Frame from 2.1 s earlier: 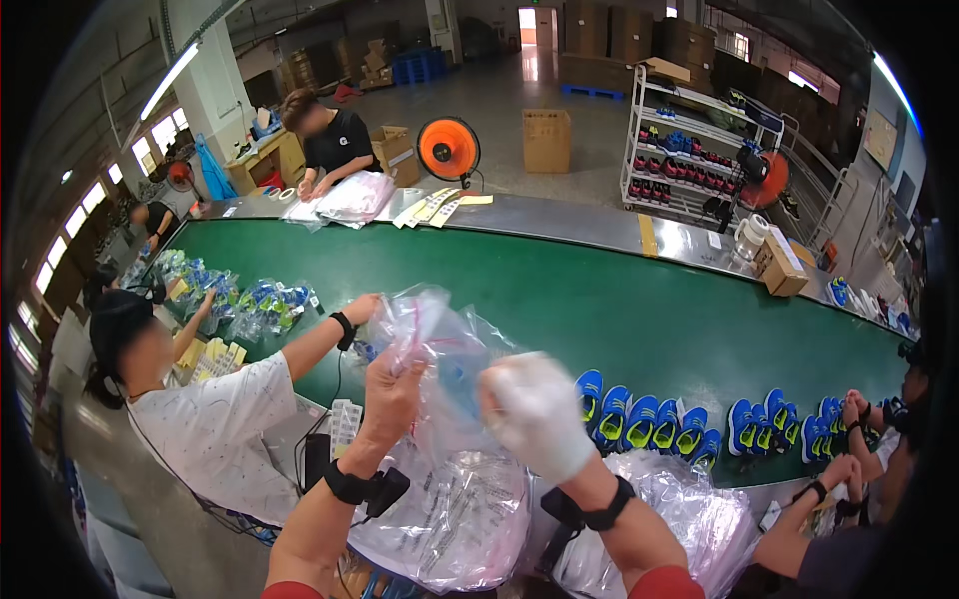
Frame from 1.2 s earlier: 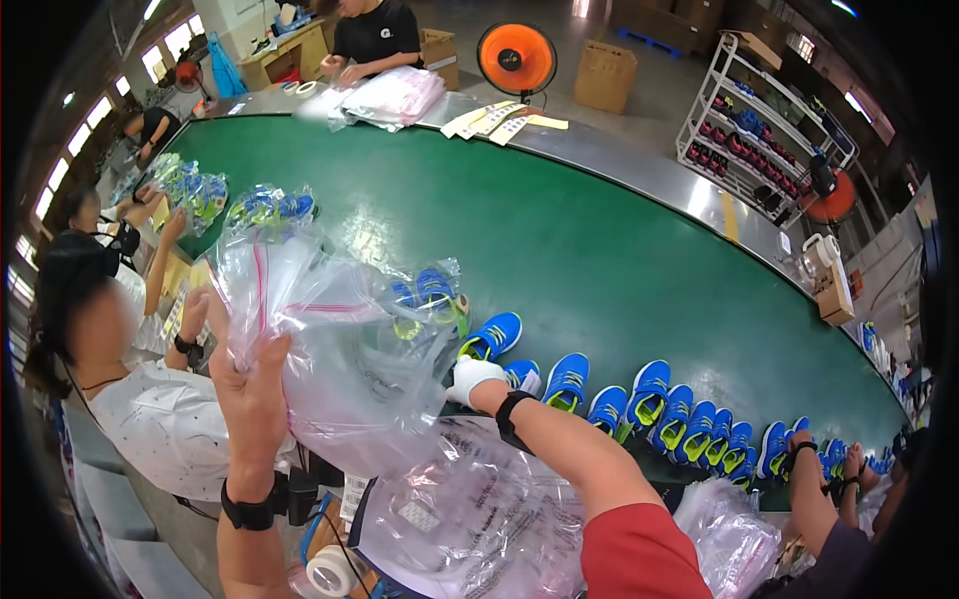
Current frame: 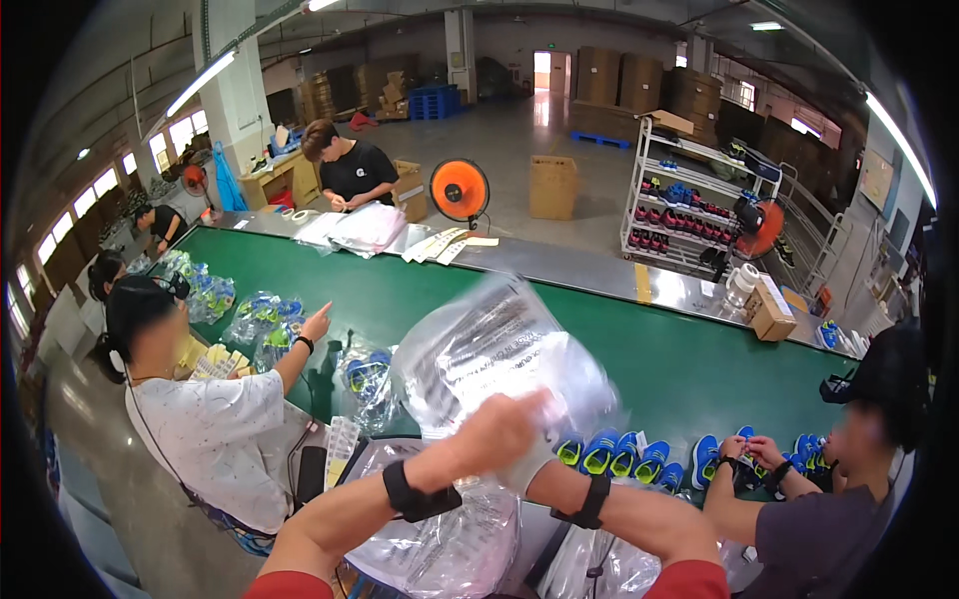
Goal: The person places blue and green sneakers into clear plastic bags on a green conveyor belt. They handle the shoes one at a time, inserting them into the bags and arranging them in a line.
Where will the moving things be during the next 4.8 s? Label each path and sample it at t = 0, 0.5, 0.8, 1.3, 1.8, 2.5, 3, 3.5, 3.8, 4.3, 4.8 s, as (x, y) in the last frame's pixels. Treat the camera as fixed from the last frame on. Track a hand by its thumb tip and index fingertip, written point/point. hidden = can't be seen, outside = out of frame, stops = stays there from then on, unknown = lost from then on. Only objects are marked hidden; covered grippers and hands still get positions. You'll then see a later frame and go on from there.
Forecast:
bunch of clear plastic bags: (502, 359) (466, 408) (419, 362) (395, 381) (437, 379) (352, 376) (354, 371) (397, 352) (520, 374) (478, 412) (388, 356)
pair of blue and green sneakers: hidden hidden hidden hidden hidden (448, 422) (457, 417) (527, 347) (488, 360) (435, 377) (396, 389)
left hand: (519, 399)/(524, 392) (469, 471)/(486, 458) (420, 400)/(421, 384) (366, 361)/(376, 358) (435, 389)/(439, 379) (289, 372)/(298, 341) (322, 371)/(336, 356) (372, 337)/(384, 339) (527, 381)/(534, 367) (499, 490)/(516, 468) (378, 359)/(385, 353)
right hand: (472, 448)/(478, 444) (464, 432)/(459, 430) (394, 384)/(389, 381) (446, 401)/(446, 414) (466, 425)/(464, 413) (433, 438)/(442, 437) (439, 444)/(447, 434) (598, 331)/(554, 332) (475, 470)/(484, 454) (481, 443)/(479, 428) (391, 414)/(399, 409)

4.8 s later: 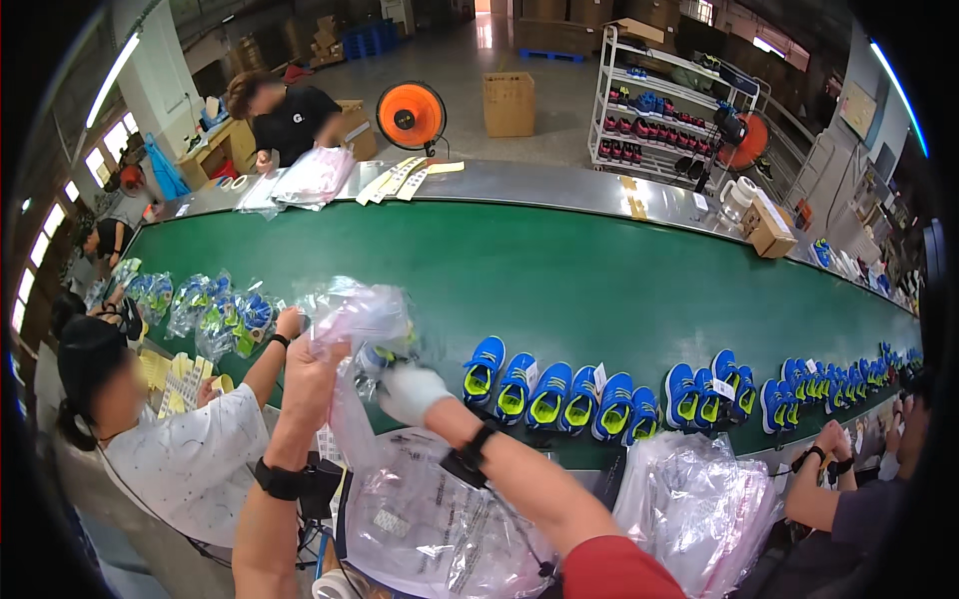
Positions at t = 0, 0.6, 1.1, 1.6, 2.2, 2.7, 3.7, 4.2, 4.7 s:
bunch of clear plastic bags: (360, 332) (461, 362) (417, 358) (384, 352) (432, 324) (572, 329) (399, 361) (513, 374) (499, 364)
pair of blue and green sneakers: (382, 356) hidden hidden (368, 328) stops
pair of blue and green sneakers: (499, 377) hidden hidden (493, 369) (615, 289) (578, 405) (446, 319) stops
left hand: (348, 340)/(356, 329) (410, 349)/(419, 352) (358, 374)/(358, 354) (337, 366)/(346, 346) (408, 308)/(426, 293) (564, 347)/(577, 324) (389, 338)/(400, 330) (464, 350)/(471, 350) (450, 400)/(459, 385)
right hand: (381, 390)/(389, 380) (566, 379)/(571, 364) (472, 404)/(459, 386) (463, 413)/(477, 393) (687, 328)/(632, 303) (571, 456)/(575, 436) (426, 381)/(422, 385) (607, 374)/(616, 365) (505, 390)/(505, 378)

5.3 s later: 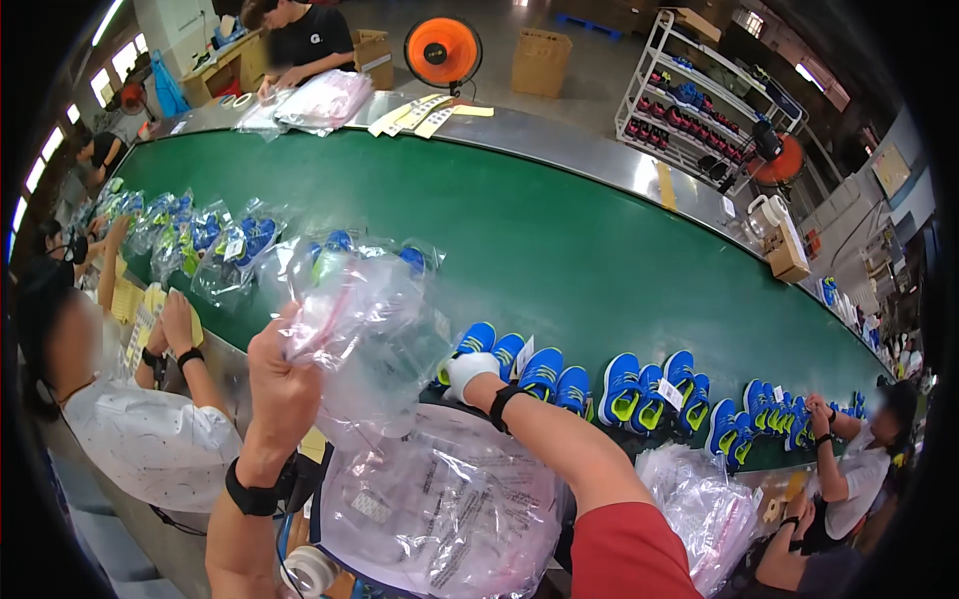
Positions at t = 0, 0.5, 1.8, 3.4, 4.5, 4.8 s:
bunch of clear plastic bags: (364, 332) (367, 313) (570, 443) (495, 359) (400, 344) (459, 338)
pair of blue and green sneakers: (489, 355) (484, 347) hidden (371, 284) stops
pair of blue and green sneakers: (554, 382) (554, 382) hidden hidden (508, 334) (559, 296)
left hand: (303, 347)/(323, 307) (321, 312)/(332, 305) (550, 545)/(593, 525) (464, 366)/(471, 344) (346, 345)/(352, 335) (394, 324)/(415, 315)
right hand: (445, 397)/(455, 375) (437, 373)/(447, 364) (521, 432)/(522, 427) (482, 383)/(480, 366) (489, 394)/(496, 376) (586, 324)/(579, 317)

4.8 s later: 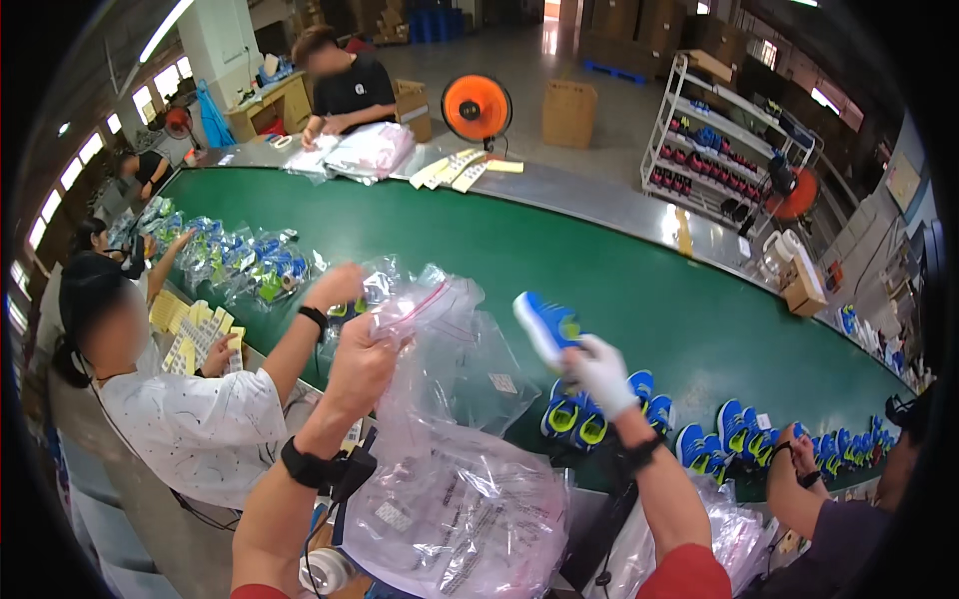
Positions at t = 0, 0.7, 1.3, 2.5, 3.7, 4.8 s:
bunch of clear plastic bags: (447, 347) (603, 328) (531, 351) (574, 435) (518, 359) (615, 418)
pair of blue and green sneakers: (550, 329) (588, 426) hidden (437, 364) stops
pair of blue and green sneakers: (575, 415) (575, 415) (575, 415) hidden (597, 374) hidden
left hand: (400, 332)/(416, 327) (601, 358)/(606, 351) (528, 408)/(523, 392) (561, 536)/(599, 515) (484, 352)/(487, 351) (598, 497)/(620, 476)
right hand: (567, 352)/(566, 348) (555, 484)/(558, 475) (447, 378)/(445, 365) (575, 421)/(571, 404) (623, 380)/(617, 389) (572, 446)/(568, 428)

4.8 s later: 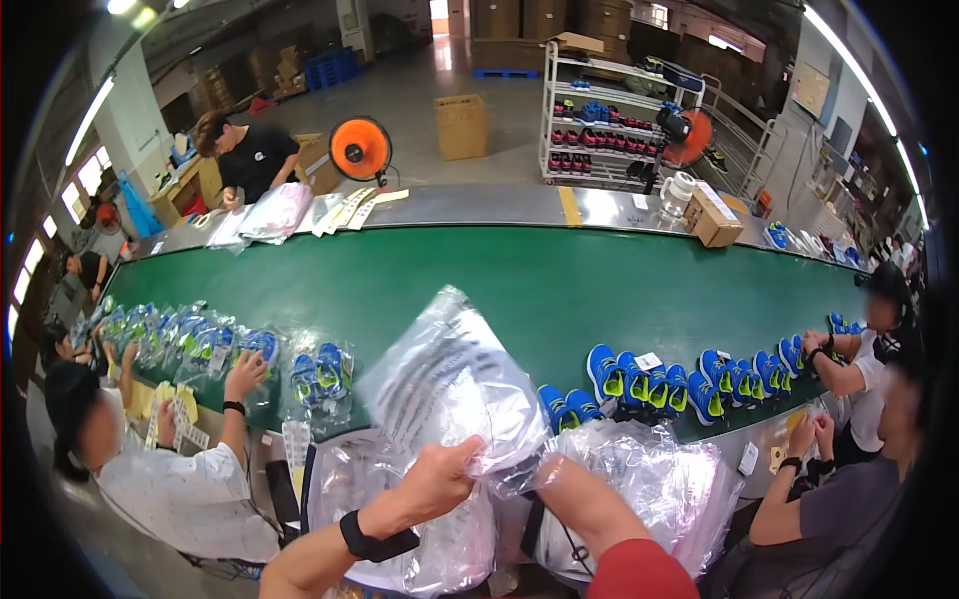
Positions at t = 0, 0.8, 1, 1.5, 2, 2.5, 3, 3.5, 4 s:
bunch of clear plastic bags: (454, 392) (417, 383) (454, 356) (416, 370) (375, 359) (435, 346) (507, 315) (494, 382) (406, 368)
pair of blue and green sneakers: (510, 387) (510, 387) (510, 387) (510, 387) (475, 380) (572, 310) (538, 395) hidden hidden
left hand: (461, 468)/(475, 445) (353, 349)/(364, 349) (427, 366)/(432, 364) (382, 378)/(387, 366) (332, 366)/(343, 351) (412, 330)/(413, 342) (519, 339)/(526, 326) (507, 458)/(520, 438) (386, 358)/(392, 354)
right hand: (457, 431)/(453, 416) (507, 399)/(513, 396) (503, 404)/(506, 376) (449, 439)/(437, 427) (444, 418)/(448, 410) (632, 322)/(589, 319) (526, 456)/(533, 443) (486, 403)/(486, 386) (424, 380)/(420, 383)

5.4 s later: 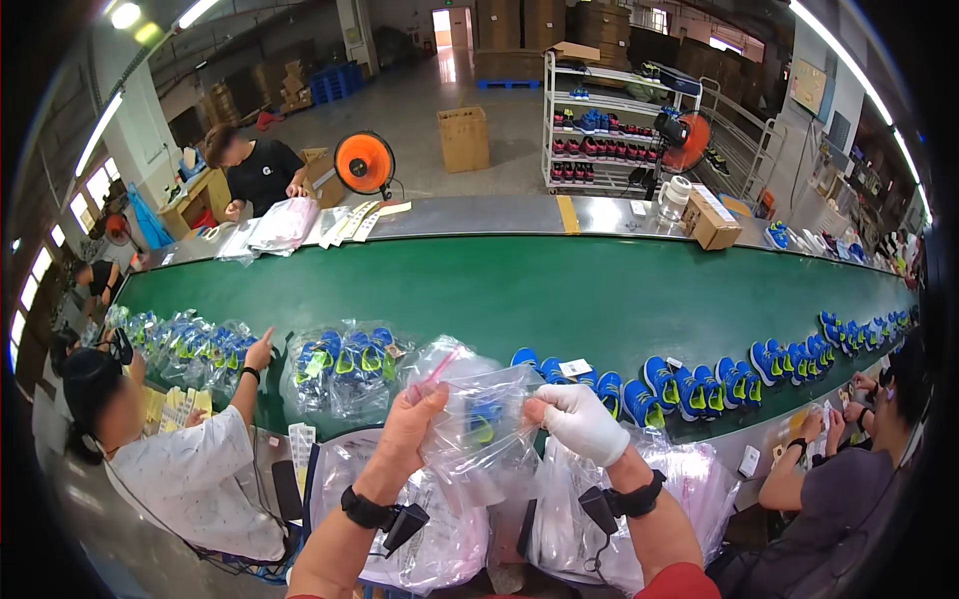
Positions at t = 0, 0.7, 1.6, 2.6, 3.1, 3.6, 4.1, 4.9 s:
bunch of clear plastic bags: (477, 419) (455, 382) (372, 368) (454, 328) (508, 365) (398, 341) (388, 374) (486, 402)
pair of blue and green sneakers: (482, 419) (482, 419) (482, 419) (494, 393) hidden hidden hidden (375, 352)
left hand: (443, 388)/(448, 384) (428, 370)/(431, 376) (329, 351)/(333, 358) (465, 367)/(469, 358) (502, 405)/(514, 388) (403, 374)/(403, 380) (350, 359)/(358, 356) (433, 372)/(443, 372)
right hand: (529, 403)/(527, 421) (549, 417)/(563, 403) (476, 380)/(477, 371) (506, 428)/(519, 415) (498, 437)/(500, 419) (372, 384)/(381, 381) (456, 376)/(457, 395) (565, 384)/(563, 399)

